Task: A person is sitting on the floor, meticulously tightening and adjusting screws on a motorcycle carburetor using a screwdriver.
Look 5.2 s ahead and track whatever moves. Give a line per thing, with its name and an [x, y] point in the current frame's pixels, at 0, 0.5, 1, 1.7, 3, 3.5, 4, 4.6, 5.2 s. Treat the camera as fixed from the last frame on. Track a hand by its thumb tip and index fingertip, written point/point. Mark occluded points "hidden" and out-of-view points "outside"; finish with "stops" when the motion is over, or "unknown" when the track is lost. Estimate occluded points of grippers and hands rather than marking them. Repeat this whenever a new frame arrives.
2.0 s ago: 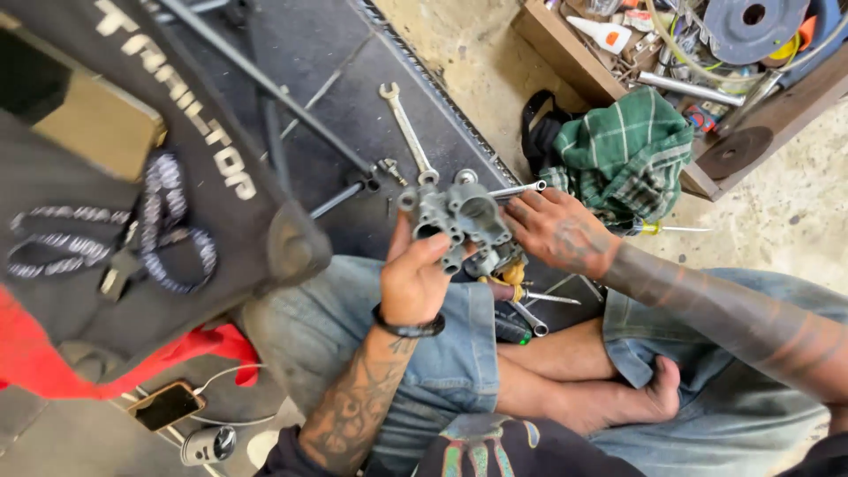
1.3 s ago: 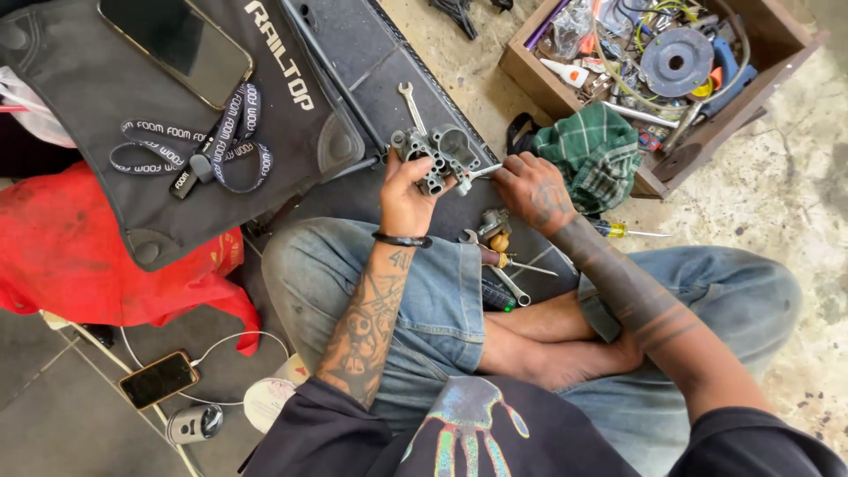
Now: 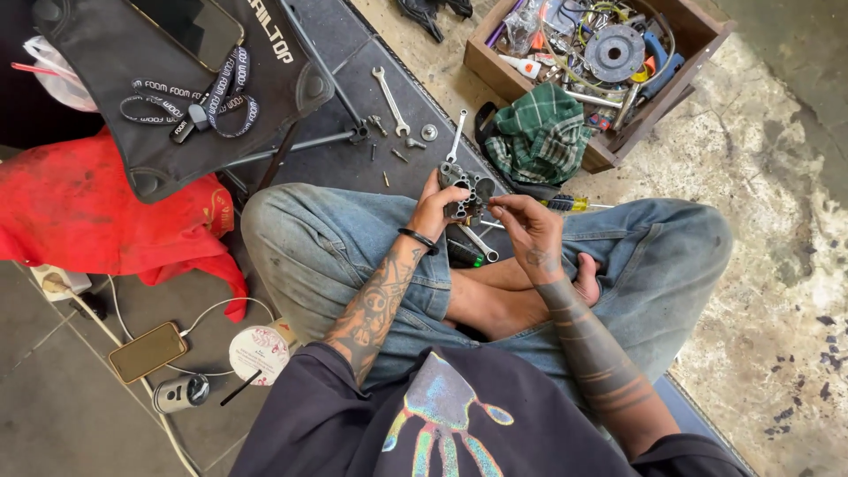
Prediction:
left hand: [468, 192]/[459, 175] [471, 188]/[459, 176] [470, 187]/[461, 176] [474, 191]/[463, 176] [463, 181]/[456, 167] [473, 187]/[462, 171] [478, 191]/[467, 176] [462, 180]/[457, 167] [484, 198]/[468, 179]
right hand: [496, 209]/[496, 200] [485, 200]/[485, 193] [481, 200]/[482, 185] [488, 194]/[490, 191] [502, 204]/[504, 196] [489, 204]/[493, 200] [491, 201]/[493, 198] [502, 206]/[507, 199] [488, 201]/[491, 198]

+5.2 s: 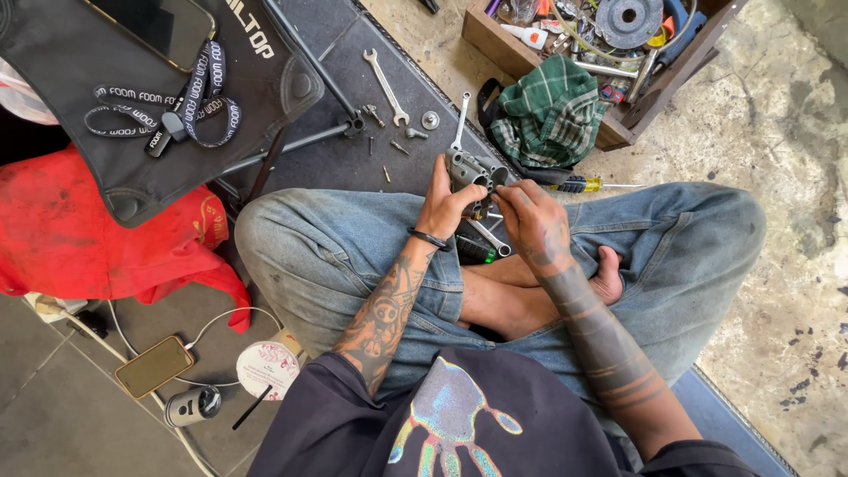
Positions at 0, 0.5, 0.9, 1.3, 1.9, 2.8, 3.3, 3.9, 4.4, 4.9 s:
grey metal carburetor body: [476, 175] [461, 166] [471, 171] [477, 169] [465, 170] [487, 175] [453, 163] [464, 169] [469, 181] [471, 180]
thin metal pick tool: [493, 189] [512, 186] [503, 190] [491, 190] [518, 189] [500, 197] [507, 199] [491, 198] [491, 211] [503, 207]
left hand: [489, 188]/[470, 167] [462, 165]/[449, 151] [471, 177]/[462, 160] [489, 188]/[469, 164] [453, 172]/[451, 145] [500, 191]/[480, 173] [425, 148]/[454, 151] [440, 167]/[461, 150] [449, 200]/[435, 150] [457, 194]/[441, 154]
right hand: [494, 193]/[497, 190] [528, 189]/[526, 187] [512, 192]/[513, 190] [495, 192]/[497, 190] [533, 197]/[536, 194] [506, 201]/[509, 199] [515, 209]/[526, 207] [500, 205]/[505, 205] [507, 212]/[501, 223] [518, 212]/[514, 220]

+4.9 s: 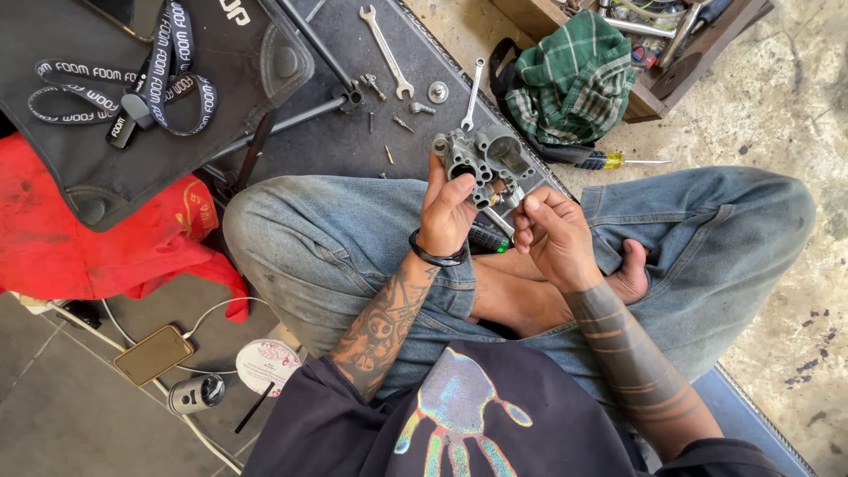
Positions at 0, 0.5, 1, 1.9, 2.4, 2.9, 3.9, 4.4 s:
right hand: [534, 201]/[528, 209] [530, 209]/[530, 217] stops

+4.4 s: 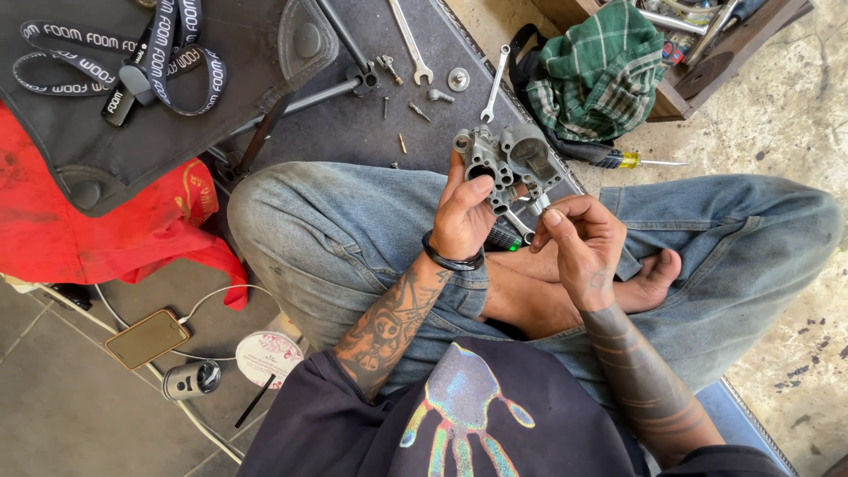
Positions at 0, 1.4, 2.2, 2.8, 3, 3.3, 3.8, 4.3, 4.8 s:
grey metal carburetor body: [507, 164] [499, 177] [505, 180] [507, 188] [509, 192] [513, 197] [519, 178] [520, 182] [495, 168]
thin metal pick tool: [541, 201] [583, 193] [586, 190] [584, 189] [580, 192] [578, 201] [559, 250] [533, 239] [546, 253]
left hand: [486, 185]/[474, 130] [477, 217]/[474, 129] [466, 202]/[476, 138] [470, 220]/[477, 143] [479, 232]/[496, 153] [488, 238]/[501, 161] [506, 214]/[503, 152] [510, 215]/[516, 161] [474, 184]/[476, 114]
right hand: [550, 213]/[549, 220] [597, 206]/[606, 202] [600, 200]/[607, 197] [599, 200]/[606, 196] [595, 202]/[602, 198] [592, 208]/[603, 206] [571, 263]/[582, 268] [537, 249]/[540, 249] [560, 264]/[566, 261]

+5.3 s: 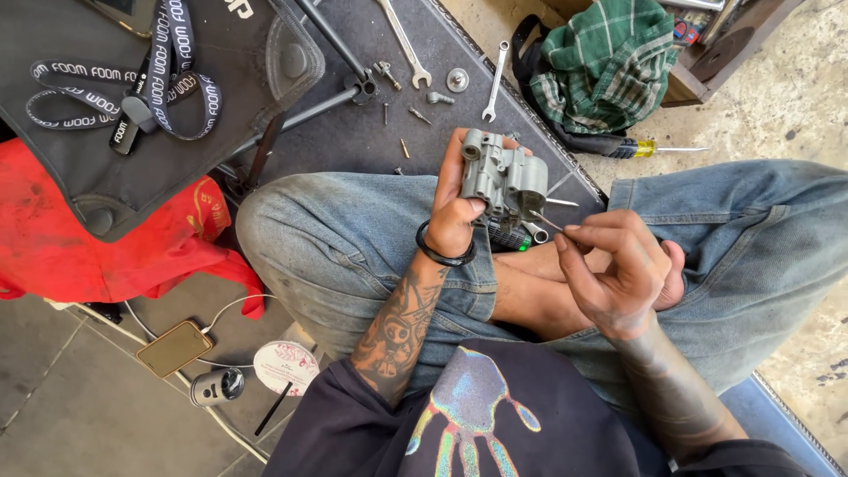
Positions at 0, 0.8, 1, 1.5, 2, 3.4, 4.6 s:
grey metal carburetor body: [504, 176] [526, 181] [521, 179] [507, 176] [508, 178] [536, 184] [533, 180]
thin metal pick tool: [547, 221] [566, 205] [572, 206] [586, 210] [561, 212] [561, 197] [568, 190]
left hand: [482, 210]/[491, 144] [513, 222]/[521, 161] [507, 214]/[517, 154] [477, 203]/[490, 132] [478, 200]/[478, 126] [515, 210]/[519, 133] [525, 224]/[517, 164]
right hand: [560, 228]/[568, 232] [556, 206]/[550, 213] [544, 205]/[541, 205] [622, 210]/[625, 203] [559, 226]/[577, 220] [575, 183]/[578, 194] [570, 183]/[581, 186]

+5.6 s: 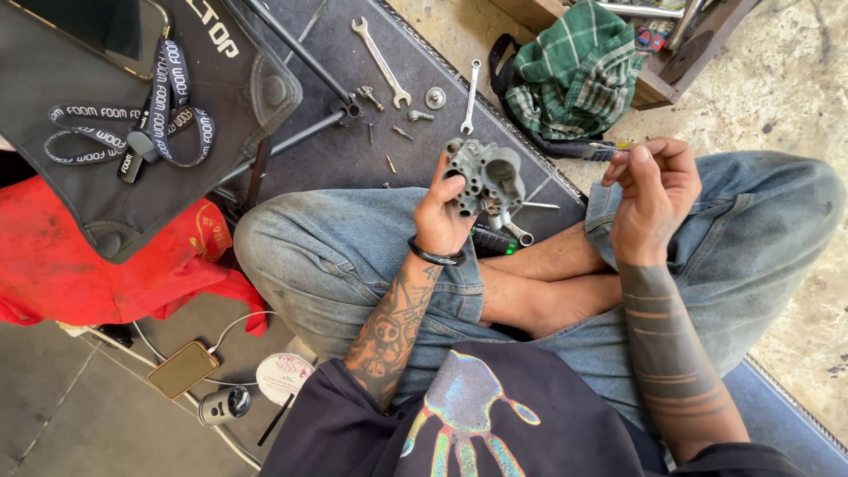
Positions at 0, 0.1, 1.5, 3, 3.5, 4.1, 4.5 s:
grey metal carburetor body: [482, 179] [481, 177] [498, 169] [479, 161] [391, 151] [385, 150] [431, 155]
thin metal pick tool: [606, 147] [607, 147] [524, 192] [578, 154] hidden hidden hidden
left hand: [456, 185]/[468, 139] [453, 181]/[469, 139] [497, 160]/[488, 148] [478, 145]/[473, 137] [353, 149]/[351, 141] [348, 144]/[351, 137] [416, 130]/[415, 129]
right hand: [642, 151]/[647, 148] [641, 149]/[645, 147] [528, 189]/[539, 184] [598, 151]/[618, 144] [499, 154]/[507, 146] [464, 140]/[460, 134] [530, 164]/[526, 148]

